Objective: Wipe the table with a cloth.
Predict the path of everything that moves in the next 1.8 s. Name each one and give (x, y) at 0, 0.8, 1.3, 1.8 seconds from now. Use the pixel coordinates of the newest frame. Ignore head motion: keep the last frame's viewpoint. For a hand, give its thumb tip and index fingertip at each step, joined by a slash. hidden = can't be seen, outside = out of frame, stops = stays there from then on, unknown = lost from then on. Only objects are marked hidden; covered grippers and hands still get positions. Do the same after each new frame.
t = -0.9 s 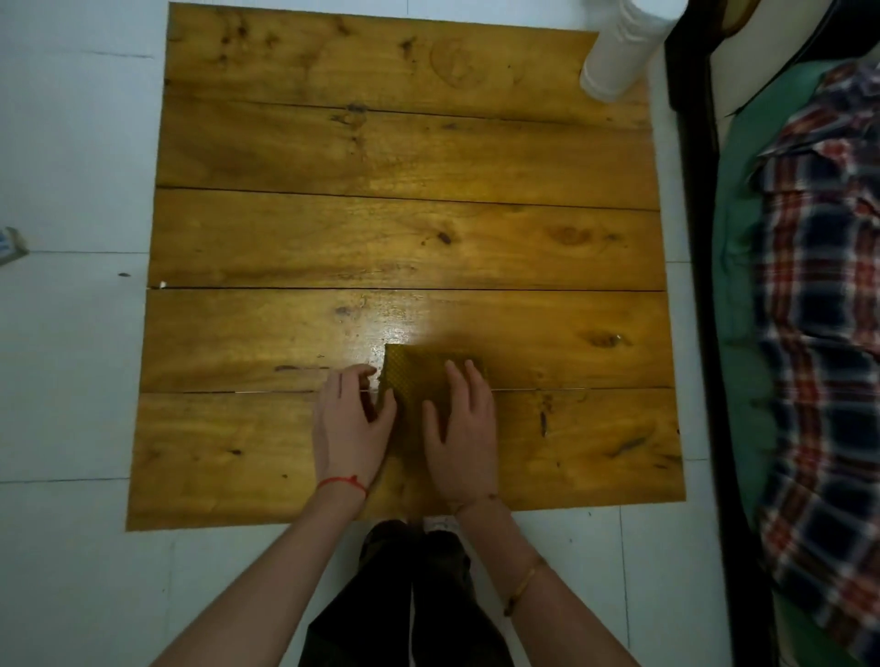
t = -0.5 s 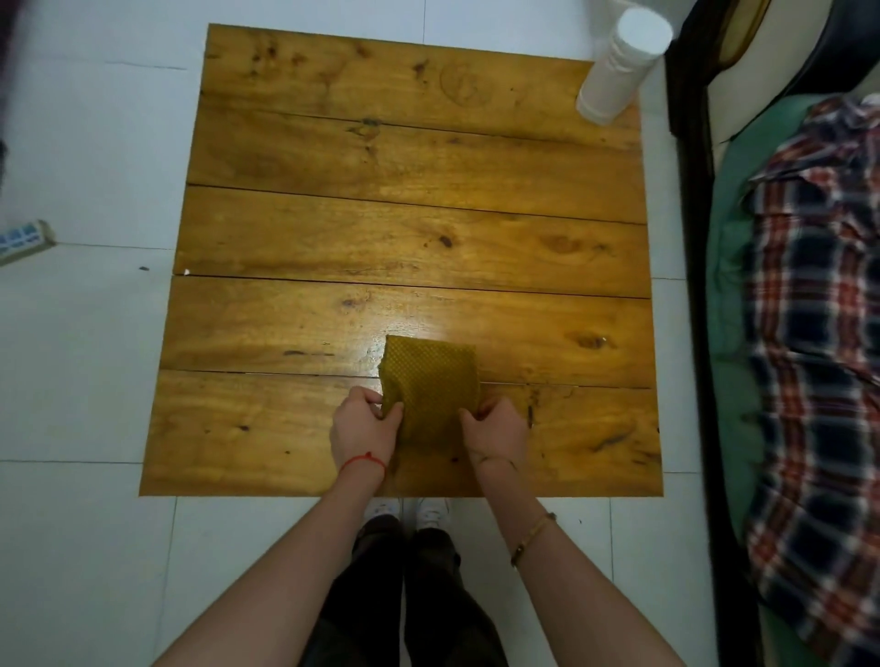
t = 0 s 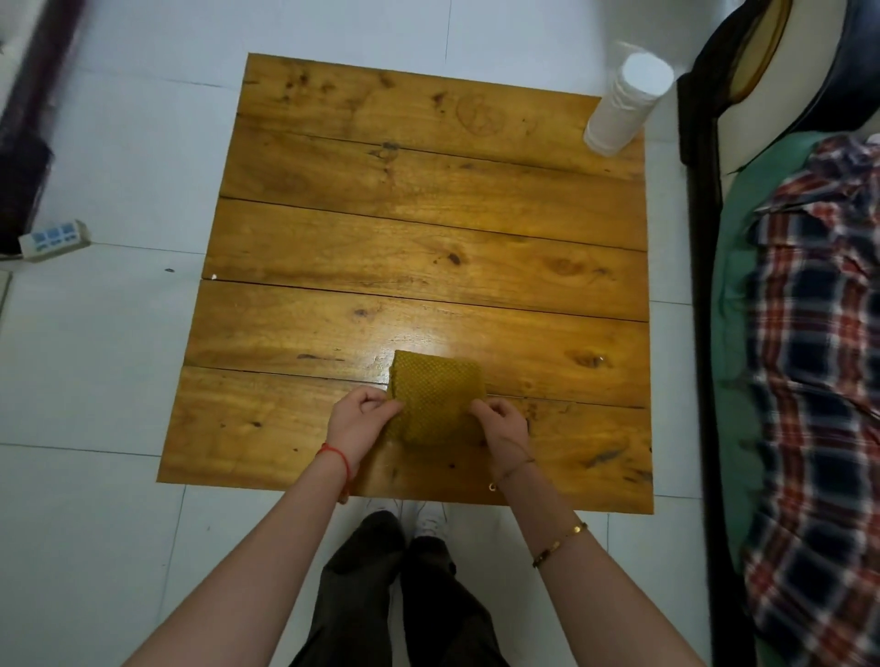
folded mustard-yellow cloth: (435, 399) (317, 184) (284, 79) (285, 85)
left hand: (401, 408)/(391, 407) (278, 192)/(269, 169) (249, 97)/(243, 69) (243, 111)/(234, 86)
right hand: (464, 405)/(473, 414) (344, 189)/(344, 158) (313, 103)/(320, 70) (321, 105)/(338, 95)

